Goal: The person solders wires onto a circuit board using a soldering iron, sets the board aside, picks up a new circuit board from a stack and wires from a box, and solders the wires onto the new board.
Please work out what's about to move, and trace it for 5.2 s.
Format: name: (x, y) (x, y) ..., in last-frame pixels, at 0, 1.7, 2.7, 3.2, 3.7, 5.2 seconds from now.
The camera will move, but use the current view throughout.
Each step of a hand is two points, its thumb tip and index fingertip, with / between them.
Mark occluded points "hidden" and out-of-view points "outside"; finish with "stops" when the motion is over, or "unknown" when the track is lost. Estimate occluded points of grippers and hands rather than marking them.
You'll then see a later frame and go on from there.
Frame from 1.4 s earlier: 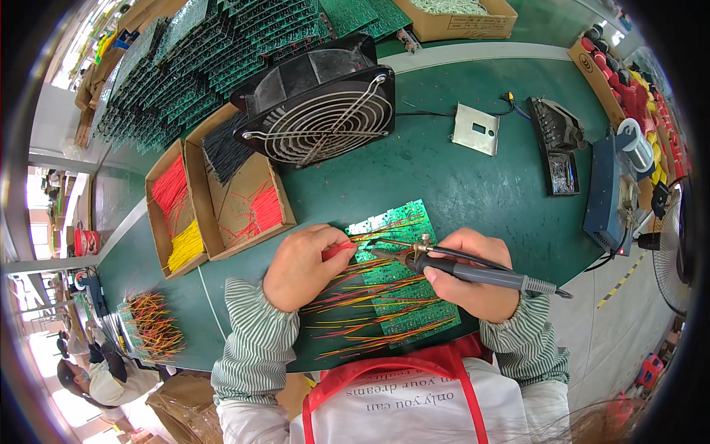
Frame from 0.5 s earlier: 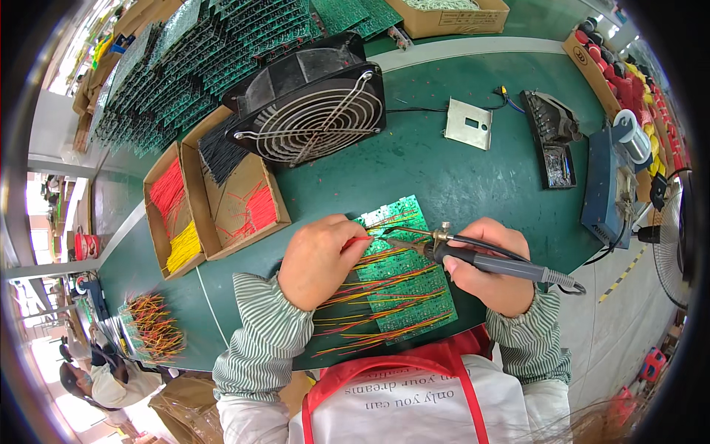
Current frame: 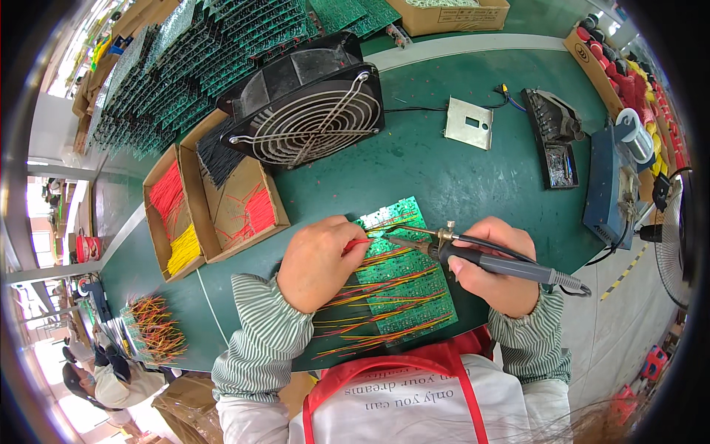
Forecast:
soldering iron: (484, 261) (500, 256) (513, 253) (516, 254) (502, 295) (485, 291)
small bunch of red wires: (355, 243) (370, 231) (393, 225) (392, 224) (339, 273) (366, 270)
left hand: (362, 245)/(358, 240) (381, 234)/(373, 230) (402, 226)/(395, 222) (402, 229)/(394, 225) (353, 271)/(349, 265) (372, 272)/(368, 265)
right hand: (454, 264)/(463, 250) (469, 258)/(478, 243) (485, 254)/(492, 239) (488, 255)/(497, 242) (472, 295)/(484, 279) (455, 295)/(465, 280)

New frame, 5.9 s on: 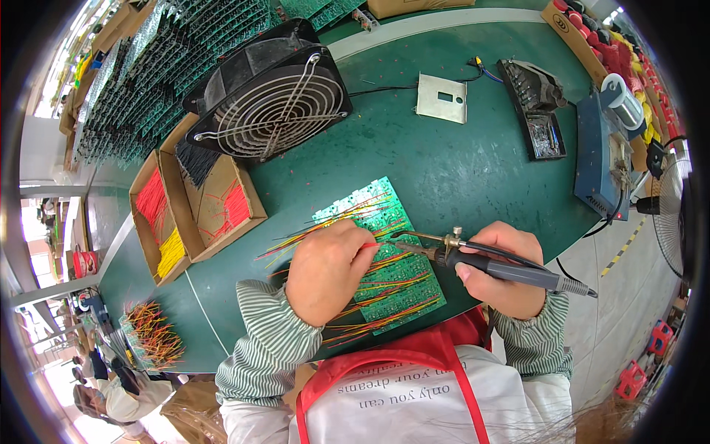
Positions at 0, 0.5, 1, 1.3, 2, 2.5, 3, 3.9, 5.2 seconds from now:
soldering iron: (490, 266) (494, 266) (494, 265) (505, 264) (508, 258) (509, 285) (488, 303) (460, 297) (494, 295)
small bunch of red wires: (364, 248) (364, 246) (363, 245) (356, 240) (388, 234) (361, 277) (344, 292) (334, 287) (354, 269)
left hand: (372, 251)/(367, 248) (372, 249)/(367, 247) (372, 249)/(367, 246) (366, 242)/(359, 240) (392, 237)/(388, 233) (361, 279)/(360, 271) (352, 295)/(348, 290) (346, 290)/(341, 284) (363, 274)/(357, 272)
right hand: (462, 269)/(471, 254) (464, 268)/(474, 252) (464, 268)/(474, 251) (478, 267)/(486, 251) (482, 260)/(489, 245) (481, 287)/(493, 270) (458, 307)/(469, 293) (431, 303)/(443, 288) (467, 300)/(477, 284)

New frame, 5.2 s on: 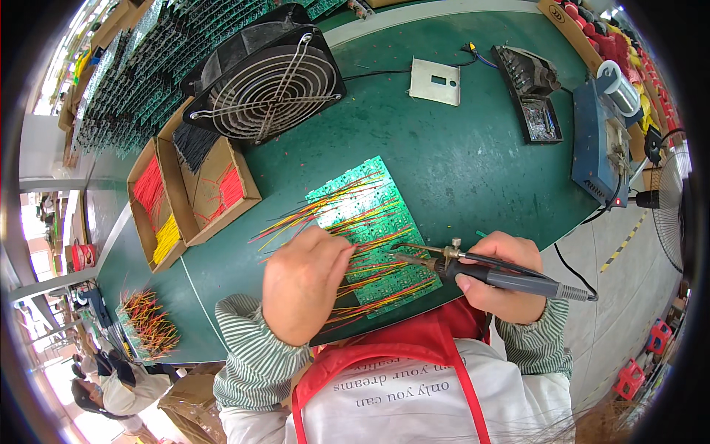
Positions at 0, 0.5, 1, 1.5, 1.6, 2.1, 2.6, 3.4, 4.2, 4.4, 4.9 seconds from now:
soldering iron: (490, 275) (493, 271) (509, 268) (510, 265) (512, 265) (496, 306) (460, 311) (488, 304) (495, 292) (505, 284) (498, 270)
small bunch of red wires: (345, 250) (375, 251) (381, 238) (396, 240) (395, 241) (353, 289) (346, 294) (367, 289) hidden hidden hidden
left hand: (354, 255)/(349, 253) (378, 254)/(373, 250) (382, 247)/(376, 241) (399, 245)/(392, 241) (398, 245)/(391, 241) (353, 290)/(352, 284) (354, 298)/(350, 293) (365, 294)/(362, 289) (359, 290)/(355, 286) (272, 258)/(271, 255) (235, 173)/(230, 168)
right hand: (462, 281)/(472, 264) (465, 275)/(474, 258) (482, 274)/(492, 257) (485, 269)/(493, 252) (488, 269)/(496, 252) (468, 310)/(479, 293) (433, 316)/(443, 301) (458, 309)/(470, 295) (466, 299)/(477, 283) (475, 290)/(485, 274) (466, 274)/(476, 257)

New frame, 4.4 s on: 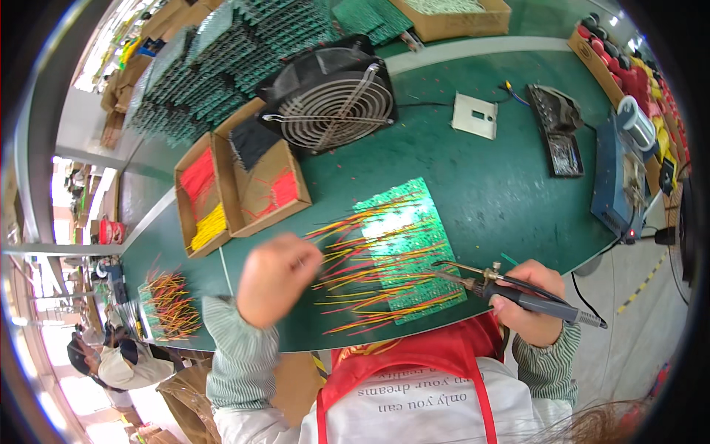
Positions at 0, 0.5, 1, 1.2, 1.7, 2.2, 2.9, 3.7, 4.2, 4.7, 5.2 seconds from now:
soldering iron: (521, 299) (517, 287) (516, 271) (521, 272) (521, 290) (525, 310) (517, 310) (535, 309) (537, 309) (506, 346) (485, 344)
small bunch of red wires: hidden hidden (279, 176) (269, 175) (292, 254) (310, 268) (413, 285) (434, 279) (433, 278) (388, 320) (386, 321)
left hand: (313, 259)/(312, 256) (283, 179)/(279, 174) (280, 178)/(280, 174) (275, 177)/(271, 176) (300, 250)/(298, 247) (311, 269)/(308, 265) (419, 290)/(413, 286) (435, 284)/(431, 278) (435, 282)/(431, 278) (394, 325)/(391, 320) (391, 324)/(387, 322)
right hand: (494, 303)/(504, 289) (488, 289)/(497, 275) (499, 276)/(507, 263) (502, 275)/(509, 261) (494, 292)/(504, 278) (500, 311)/(510, 294) (494, 312)/(503, 300) (512, 312)/(522, 299) (512, 311)/(522, 296) (484, 348)/(494, 337) (464, 347)/(472, 336)

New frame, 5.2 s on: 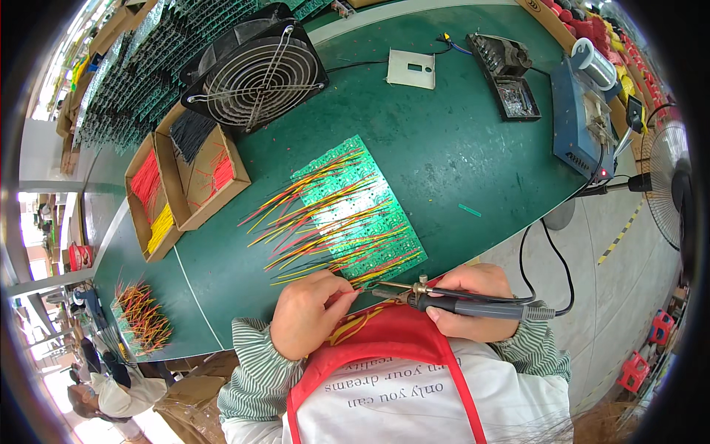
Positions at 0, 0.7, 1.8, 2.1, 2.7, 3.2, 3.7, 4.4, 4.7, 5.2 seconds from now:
soldering iron: (457, 305) (477, 303) (497, 295) (496, 292) (505, 289) (514, 285) (523, 278) (473, 206) (463, 193) (462, 189)
green circuit board with soldered wires: (358, 211) (358, 211) (358, 211) (358, 211) (358, 211) (358, 211) (358, 211) (358, 211) (358, 211) (345, 239)
small bunch of red wires: (346, 293) (362, 290) (385, 279) (387, 274) (388, 273) (407, 264) (406, 264) hidden hidden hidden
left hand: (352, 296)/(347, 294) (361, 293)/(356, 290) (382, 285)/(379, 278) (386, 279)/(381, 276) (388, 280)/(384, 275) (404, 270)/(401, 266) (403, 271)/(400, 268) (197, 175)/(195, 173) (232, 164)/(231, 161) (288, 235)/(273, 219)
right hand: (433, 311)/(441, 298) (453, 311)/(462, 297) (474, 302)/(482, 285) (471, 299)/(482, 282) (482, 298)/(494, 280) (492, 291)/(501, 274) (498, 285)/(507, 267) (447, 203)/(453, 190) (437, 190)/(447, 177) (435, 186)/(443, 174)

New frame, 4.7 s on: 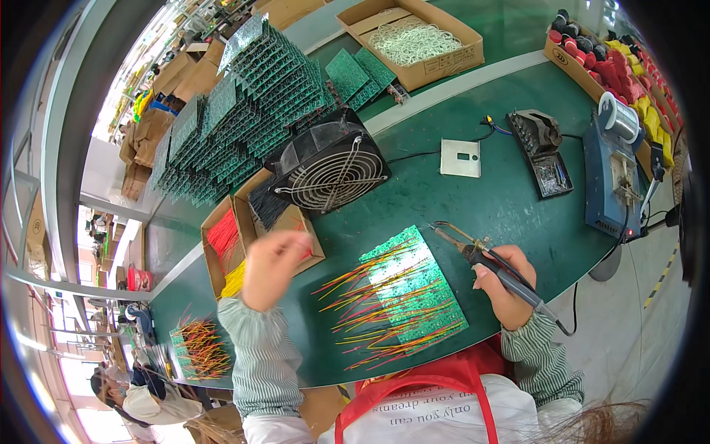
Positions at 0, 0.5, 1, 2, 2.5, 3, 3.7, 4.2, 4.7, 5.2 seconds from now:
soldering iron: (499, 272) (499, 269) (496, 258) (499, 262) (500, 261) (499, 263) (492, 262) (493, 264) (489, 264) (474, 264)
green circuit board with soldered wires: (413, 291) (401, 311) (169, 337) (182, 355) stops
batch of bare green circuit boards: (164, 155) (164, 155) (164, 155) (164, 155) (164, 159) (157, 158) (152, 167) (159, 248) (368, 294) (399, 293)
left hand: (308, 244)/(307, 239) (354, 305)/(341, 290) (165, 371)/(167, 369) (148, 213)/(151, 216) (156, 170)/(162, 181) (150, 167)/(156, 171) (142, 181)/(147, 183) (150, 296)/(155, 279) (338, 332)/(339, 309) (365, 333)/(365, 328)
right hand: (478, 271)/(486, 259) (476, 267)/(483, 256) (486, 260)/(490, 248) (487, 263)/(496, 251) (495, 269)/(501, 255) (496, 271)/(502, 254) (486, 271)/(494, 255) (482, 268)/(488, 253) (472, 266)/(484, 250) (455, 271)/(467, 245)

